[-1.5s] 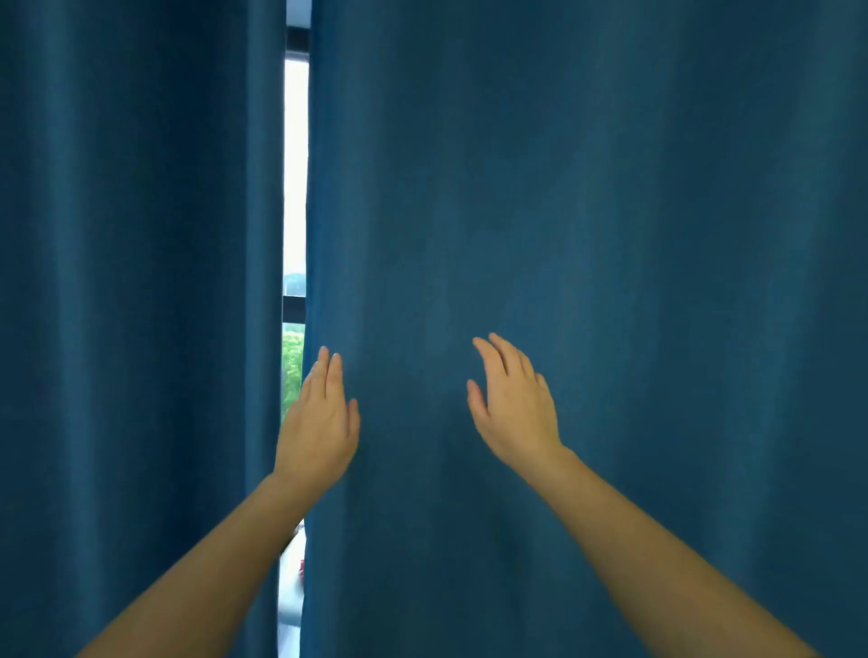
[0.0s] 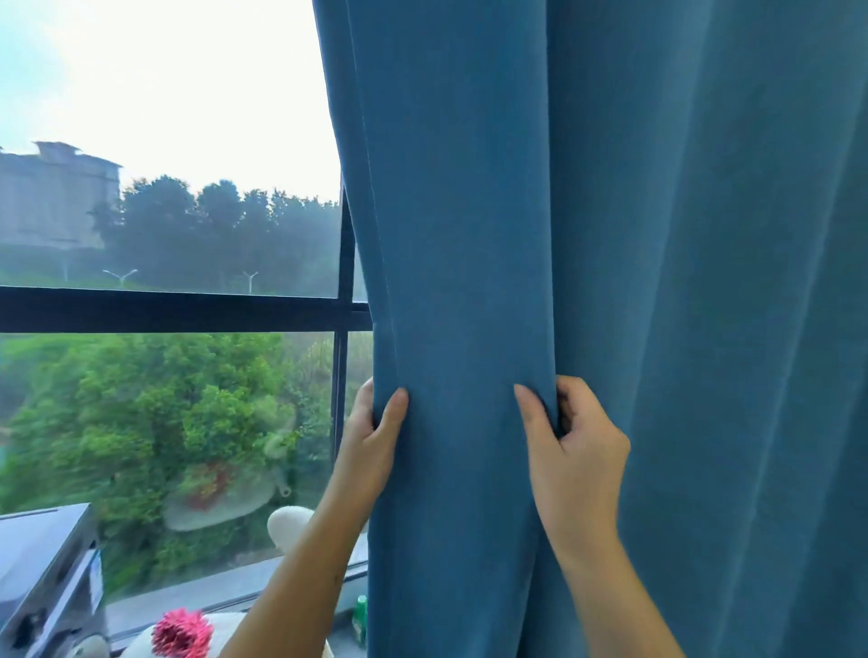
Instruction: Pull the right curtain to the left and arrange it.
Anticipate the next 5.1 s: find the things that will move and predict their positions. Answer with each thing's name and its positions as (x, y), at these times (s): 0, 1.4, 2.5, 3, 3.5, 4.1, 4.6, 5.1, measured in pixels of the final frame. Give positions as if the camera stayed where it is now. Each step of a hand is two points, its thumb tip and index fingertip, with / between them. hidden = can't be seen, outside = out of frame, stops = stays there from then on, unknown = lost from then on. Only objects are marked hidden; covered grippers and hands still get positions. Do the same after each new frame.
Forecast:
blue curtain: (570, 326) (762, 363) (860, 330) (850, 331) (832, 315) outside outside outside
left hand: (401, 392)/(405, 375) (705, 339)/(699, 349) (764, 322)/(777, 334) (779, 328)/(781, 334) (766, 277)/(752, 295) (782, 282)/(770, 296) (809, 275)/(801, 286) (842, 282)/(835, 293)
right hand: (521, 385)/(524, 400) (837, 329)/(831, 331) outside outside (860, 280)/(860, 299) outside outside outside

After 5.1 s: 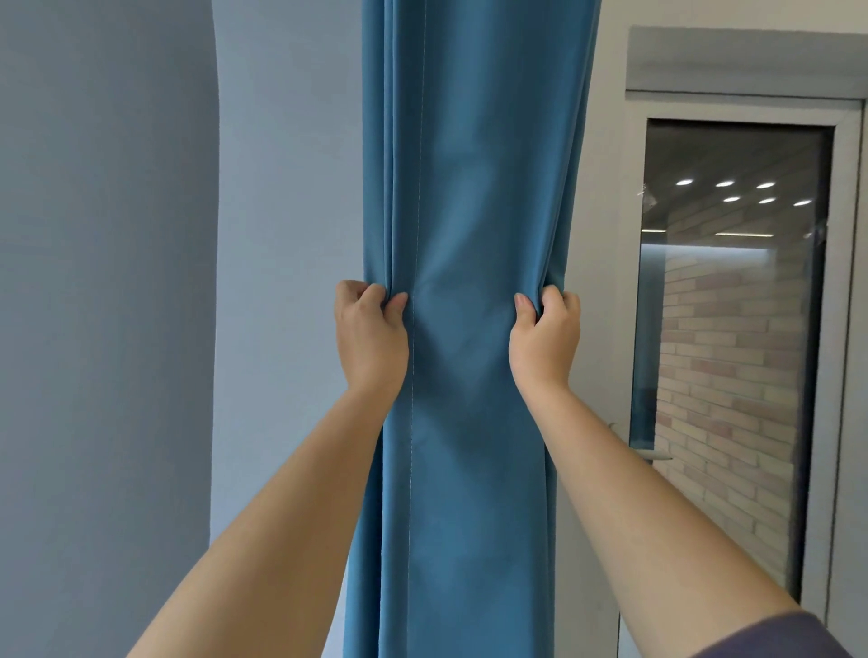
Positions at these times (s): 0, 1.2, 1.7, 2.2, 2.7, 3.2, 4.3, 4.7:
blue curtain: (461, 326) (439, 316) (438, 299) (454, 279) (477, 282) (480, 278) (477, 297) (478, 314)
left hand: (392, 294)/(386, 320) (413, 215)/(435, 160) (468, 190)/(470, 128) (492, 198)/(479, 145) (502, 213)/(489, 169) (495, 225)/(485, 185) (486, 251)/(475, 220) (484, 270)/(471, 240)
right hand: (526, 296)/(532, 313) (492, 307)/(499, 319) (491, 305)/(495, 317) (496, 293)/(500, 310) (506, 295)/(508, 309) (503, 298)/(504, 309) (498, 309)/(502, 318) (498, 313)/(501, 322)

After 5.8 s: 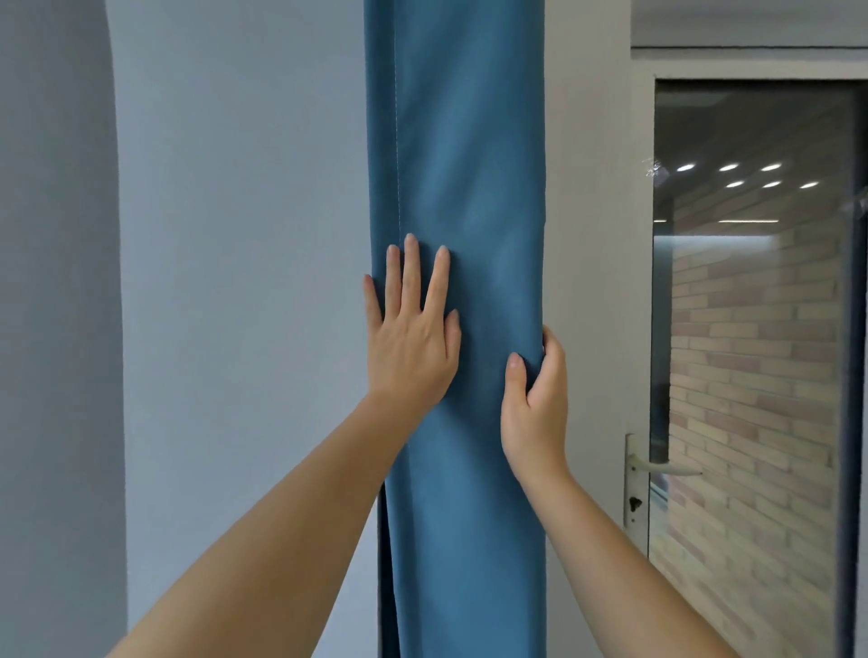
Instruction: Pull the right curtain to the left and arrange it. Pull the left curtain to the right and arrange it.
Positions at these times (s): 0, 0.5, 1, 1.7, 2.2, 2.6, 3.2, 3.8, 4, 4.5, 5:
blue curtain: (468, 366) (466, 397) outside hidden hidden hidden hidden hidden hidden hidden hidden
left hand: (444, 311)/(435, 254) (362, 439)/(353, 353) outside unknown
right hand: (515, 355)/(533, 326) (497, 450)/(519, 387) outside unknown

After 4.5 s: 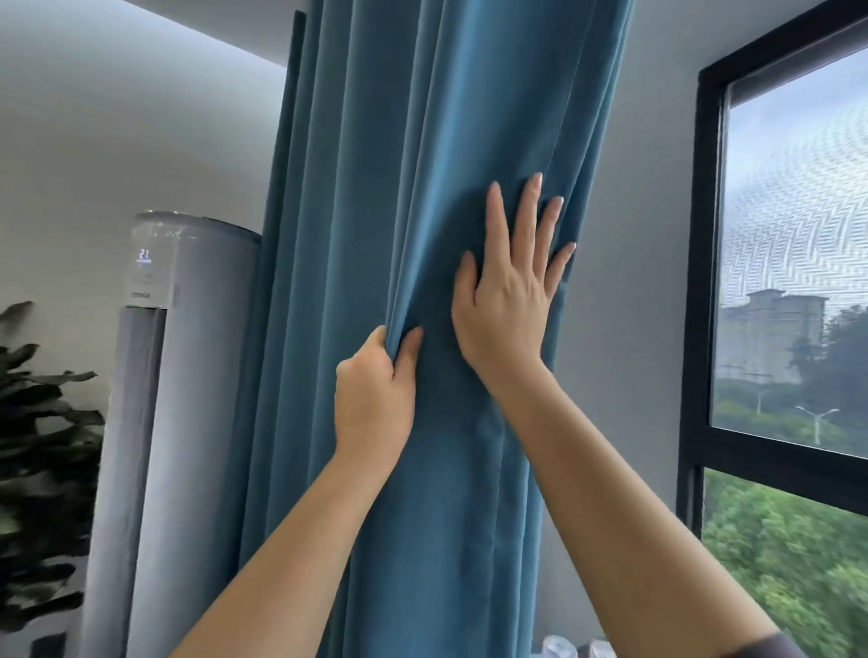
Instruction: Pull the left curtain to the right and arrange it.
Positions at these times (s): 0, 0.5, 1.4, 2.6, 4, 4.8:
blue curtain: (414, 326) (337, 309) (309, 321) (304, 333) (290, 335) (280, 328)
left hand: (414, 323)/(400, 365) (343, 324)/(335, 356) (302, 325)/(297, 336) (295, 323)/(284, 342) (282, 326)/(282, 340) (276, 326)/(279, 337)
right hand: (477, 259)/(502, 189) (389, 269)/(400, 230) (347, 280)/(353, 248) (324, 285)/(332, 258) (311, 298)/(318, 274) (302, 302)/(308, 282)

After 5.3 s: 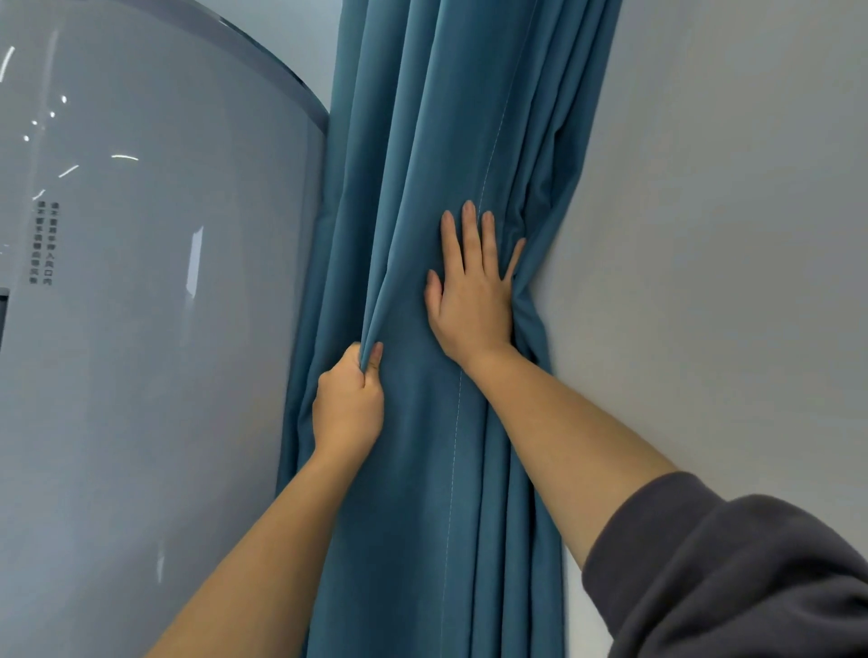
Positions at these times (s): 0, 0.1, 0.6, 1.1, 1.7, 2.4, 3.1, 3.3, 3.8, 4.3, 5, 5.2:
blue curtain: (427, 339) (420, 332) (401, 334) (394, 330) (402, 334) (403, 311) (397, 294) (399, 288) (403, 312) (428, 361) (569, 559) outside
left hand: (374, 339)/(375, 374) (371, 339)/(372, 375) (363, 356)/(368, 373) (361, 358)/(371, 370) (351, 353)/(374, 281) (371, 307)/(388, 254) (388, 305)/(383, 255) (386, 314)/(380, 263) (394, 332)/(377, 274) (397, 365)/(391, 293) (561, 590)/(525, 427) outside/(676, 486)
right hand: (435, 270)/(451, 216) (430, 272)/(443, 219) (409, 287)/(420, 244) (402, 293)/(400, 256) (422, 308)/(407, 257) (419, 332)/(429, 286) (388, 339)/(411, 296) (389, 341)/(412, 298) (407, 357)/(432, 313) (438, 400)/(473, 338) (668, 582)/(733, 435) outside

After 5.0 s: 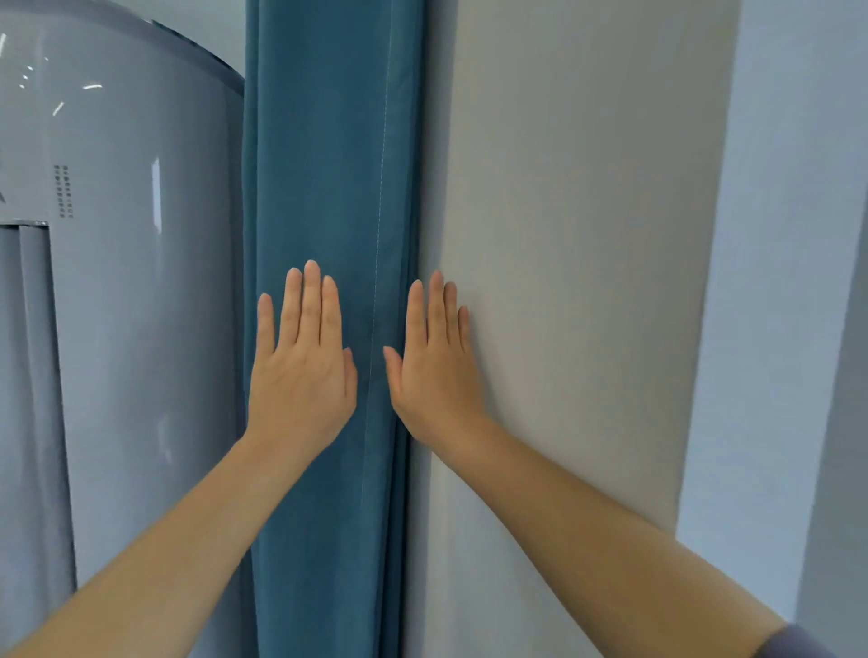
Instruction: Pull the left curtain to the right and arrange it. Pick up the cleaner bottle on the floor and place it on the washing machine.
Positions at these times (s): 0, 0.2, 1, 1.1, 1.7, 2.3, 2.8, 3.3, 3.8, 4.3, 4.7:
left hand: (336, 342)/(317, 277) (368, 353)/(338, 283) outside outside unknown
right hand: (390, 345)/(424, 284) (421, 358)/(455, 287) outside outside unknown

